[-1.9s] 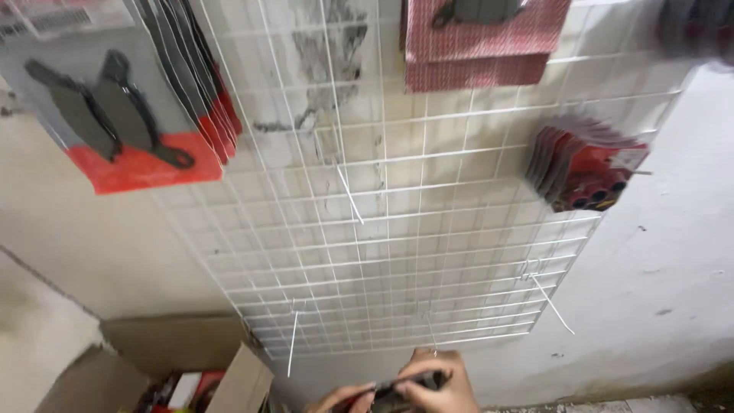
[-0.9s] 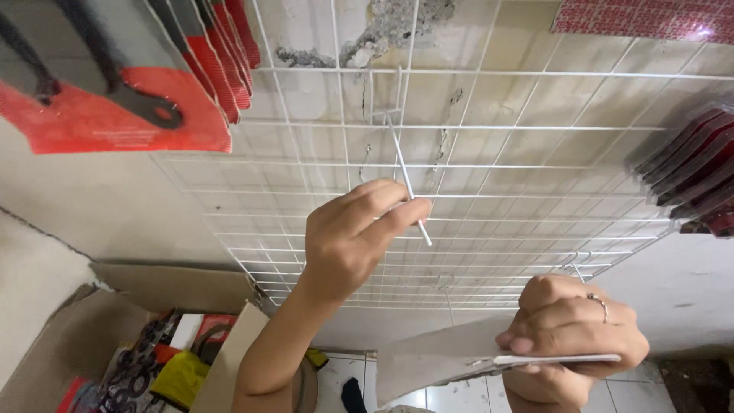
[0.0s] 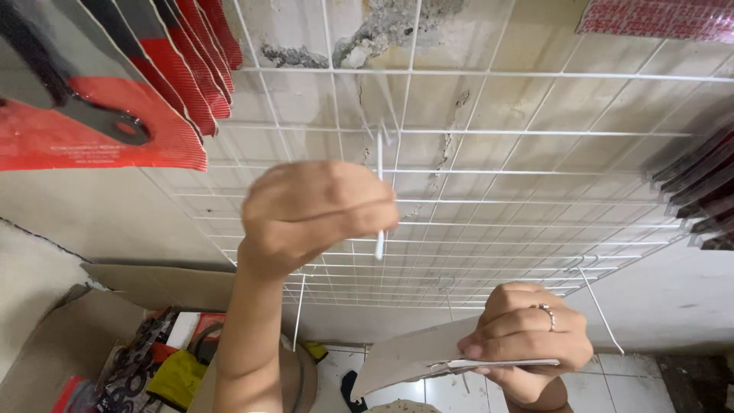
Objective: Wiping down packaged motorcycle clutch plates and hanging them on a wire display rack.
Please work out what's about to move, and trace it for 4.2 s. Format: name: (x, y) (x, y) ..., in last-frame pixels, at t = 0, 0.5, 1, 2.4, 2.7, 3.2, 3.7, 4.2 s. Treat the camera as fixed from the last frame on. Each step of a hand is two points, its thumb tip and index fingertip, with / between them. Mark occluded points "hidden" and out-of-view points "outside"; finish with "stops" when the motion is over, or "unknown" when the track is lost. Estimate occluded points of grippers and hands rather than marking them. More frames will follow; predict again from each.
black and red clutch plate package: (442, 360) (422, 353) (410, 355) (388, 362) (388, 358) (416, 367) (403, 369) (409, 346)
white wire display hook: (380, 172) (396, 176) (412, 140) (490, 44) (421, 119) (408, 167) (420, 159) (397, 163)
left hand: (389, 209)/(394, 211) (396, 224)/(395, 227) (416, 178)/(433, 207) (429, 74)/(455, 88) (436, 164)/(452, 189) (435, 206)/(437, 221) (422, 202)/(444, 213) (403, 209)/(427, 212)
right hand: (468, 365)/(477, 346) (441, 346)/(451, 337) (437, 344)/(438, 337) (406, 355)/(406, 347) (404, 353)/(406, 346) (457, 368)/(463, 347) (445, 363)/(449, 347) (452, 341)/(459, 326)

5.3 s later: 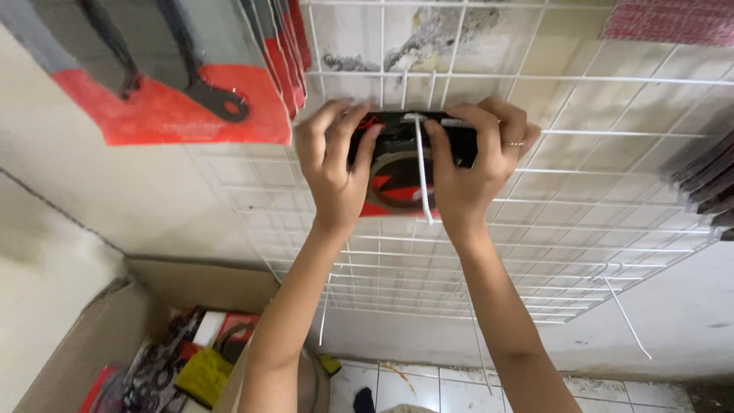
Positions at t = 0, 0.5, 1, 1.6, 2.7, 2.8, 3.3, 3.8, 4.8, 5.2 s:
yellow and black cloth: (204, 376) (204, 376) (204, 376) (204, 376) outside outside outside (107, 364) outside outside
black and red clutch plate package: (235, 335) (235, 335) (235, 335) (235, 335) (235, 335) (235, 335) (235, 335) (218, 315) outside outside
left hand: (376, 125)/(363, 105) (334, 176)/(305, 145) (135, 364)/(133, 360) outside outside outside outside outside outside outside
right hand: (430, 121)/(454, 114) (442, 172)/(475, 157) (220, 359)/(212, 372) (57, 404)/(18, 400) outside outside (127, 404)/(104, 397) (150, 363)/(153, 357) outside outside

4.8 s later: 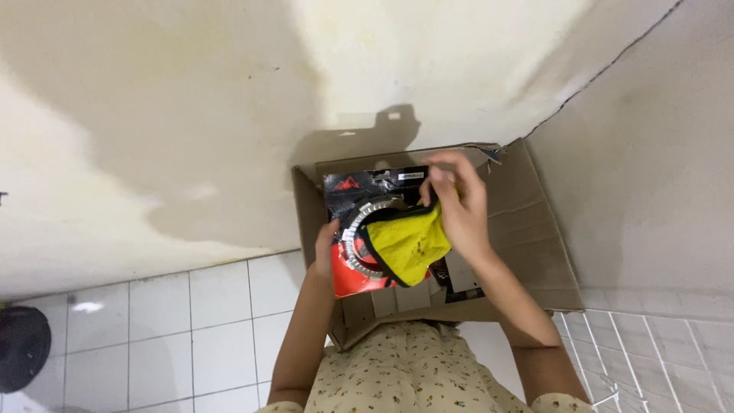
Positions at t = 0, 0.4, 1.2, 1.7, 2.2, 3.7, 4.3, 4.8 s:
yellow and black cloth: (404, 242) (381, 228) (385, 241) (381, 252) (371, 259) (371, 249) (365, 257) (370, 242)
black and red clutch plate package: (376, 233) (348, 245) (358, 253) (359, 253) (353, 250) (354, 249) (347, 244) (356, 245)
left hand: (340, 223)/(364, 224) (303, 239)/(337, 229) (314, 241)/(354, 238) (314, 239)/(362, 238) (297, 241)/(347, 226) (307, 239)/(355, 232) (302, 234)/(343, 221) (317, 235)/(359, 226)
right hand: (429, 176)/(422, 169) (372, 266)/(385, 233) (367, 264)/(368, 243) (371, 278)/(359, 247) (358, 273)/(350, 252) (369, 265)/(356, 241) (373, 270)/(354, 245) (376, 257)/(367, 227)

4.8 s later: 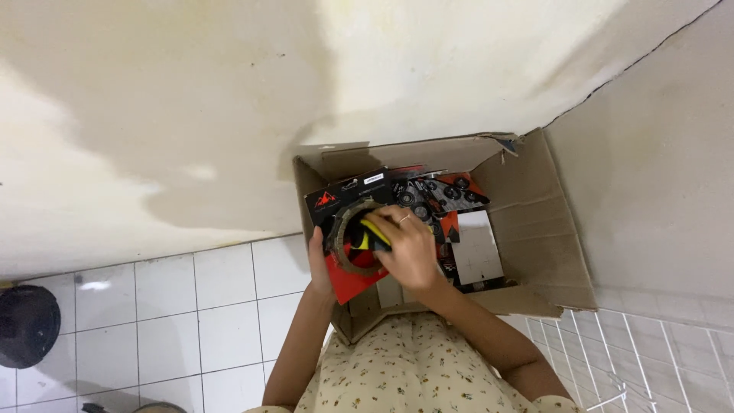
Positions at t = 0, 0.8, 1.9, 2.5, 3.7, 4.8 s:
yellow and black cloth: (373, 234) (360, 255) (331, 294) (349, 302) (344, 299) (401, 256)
black and red clutch plate package: (358, 236) (346, 236) (343, 229) (329, 228) stops
left hand: (318, 227)/(361, 217) (299, 229)/(341, 213) (291, 233)/(324, 213) (272, 244)/(301, 213) (270, 242)/(301, 211) (271, 235)/(309, 208)
right hand: (379, 249)/(370, 218) (360, 262)/(343, 243) (335, 310)/(324, 278) (349, 310)/(334, 289) (354, 312)/(332, 284) (410, 267)/(390, 233)

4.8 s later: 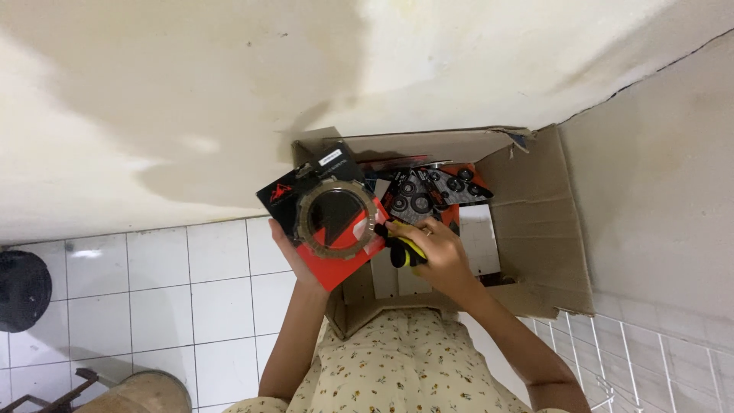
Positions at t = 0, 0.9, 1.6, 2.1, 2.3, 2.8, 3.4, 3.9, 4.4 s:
yellow and black cloth: (404, 248) (401, 260) (423, 215) (423, 205) (402, 201) (412, 212) (387, 214) (378, 219) (387, 212)
black and red clutch plate package: (330, 216) (341, 224) (349, 232) (348, 236) (349, 244) (350, 249) (360, 252) (364, 257) (364, 257)
left hand: (270, 222)/(310, 195) (282, 217)/(323, 199) (288, 215)/(320, 200) (280, 212)/(320, 200) (288, 216)/(317, 198) (300, 217)/(325, 200) (317, 211)/(354, 215) (336, 220)/(369, 216) (332, 222)/(374, 219)
right hand: (412, 259)/(394, 224) (391, 260)/(401, 242) (404, 214)/(419, 197) (403, 204)/(404, 179) (390, 215)/(378, 185) (405, 224)/(386, 201) (375, 222)/(360, 203) (366, 219)/(362, 195) (366, 222)/(368, 189)

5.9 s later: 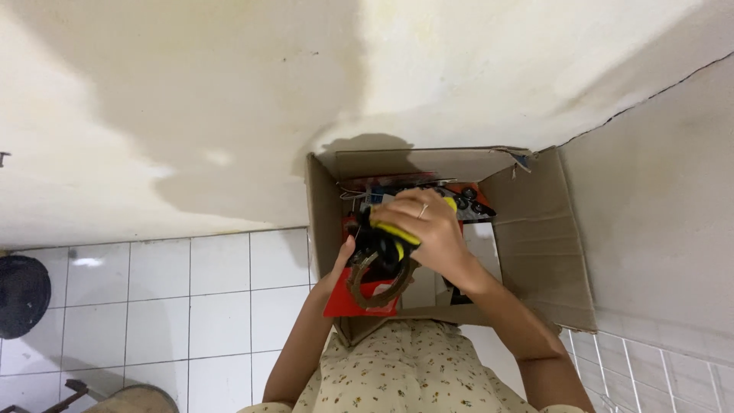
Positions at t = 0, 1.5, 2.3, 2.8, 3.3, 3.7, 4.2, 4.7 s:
yellow and black cloth: (391, 237) (381, 266) (340, 314) (353, 309) (341, 322) (344, 310) (361, 298) (344, 307)
black and red clutch plate package: (372, 270) (369, 262) (343, 235) (323, 231) (339, 230) (321, 227) (314, 229) (310, 229)
left hand: (348, 235)/(382, 237) (345, 223)/(381, 230) (287, 233)/(320, 212) (270, 236)/(337, 193) (278, 226)/(359, 194) (276, 229)/(356, 193) (229, 264)/(304, 229) (222, 247)/(291, 214)
right hand: (377, 229)/(374, 220) (364, 277)/(350, 256) (343, 339)/(317, 294) (342, 340)/(323, 293) (351, 347)/(312, 322) (350, 334)/(318, 305) (375, 329)/(342, 279) (346, 343)/(311, 295)

